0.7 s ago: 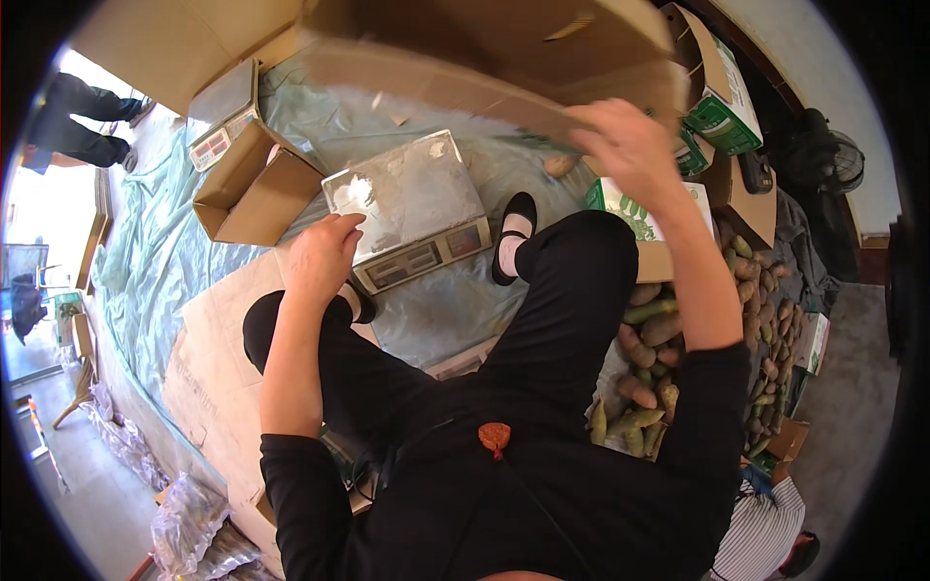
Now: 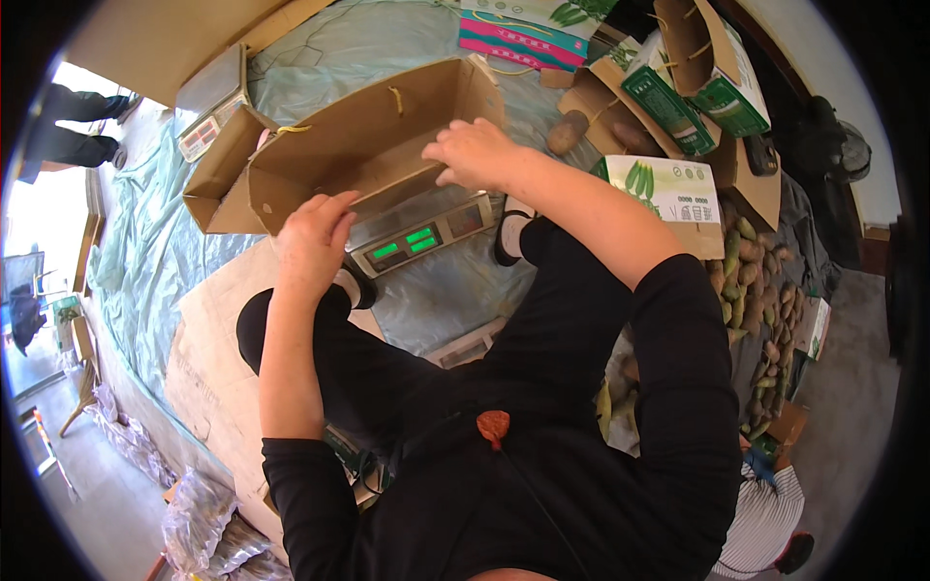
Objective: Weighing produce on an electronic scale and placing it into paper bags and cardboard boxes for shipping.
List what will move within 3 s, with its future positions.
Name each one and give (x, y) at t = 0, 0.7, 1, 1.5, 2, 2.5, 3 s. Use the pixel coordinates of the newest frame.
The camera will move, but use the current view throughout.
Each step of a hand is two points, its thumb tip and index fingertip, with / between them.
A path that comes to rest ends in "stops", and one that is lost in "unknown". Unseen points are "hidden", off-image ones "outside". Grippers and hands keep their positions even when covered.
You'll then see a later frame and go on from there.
open brown-lined carton with yellow cord handles: (375, 145) (394, 145) (388, 147) (380, 152) stops
white and green printed carton with brown flap: (663, 203) (663, 203) (663, 203) (662, 210) (685, 192) (712, 205) (655, 207)
left hand: (350, 217)/(353, 198) (341, 218)/(346, 184) (330, 219)/(337, 188) (325, 221)/(331, 193) (329, 216)/(337, 193) (330, 216)/(339, 194) (322, 216)/(332, 194)
right hand: (445, 178)/(437, 161) (643, 274)/(644, 266) (635, 329)/(642, 326) (647, 257)/(643, 260) (729, 230)/(726, 228) (727, 233)/(729, 229) (644, 225)/(636, 226)

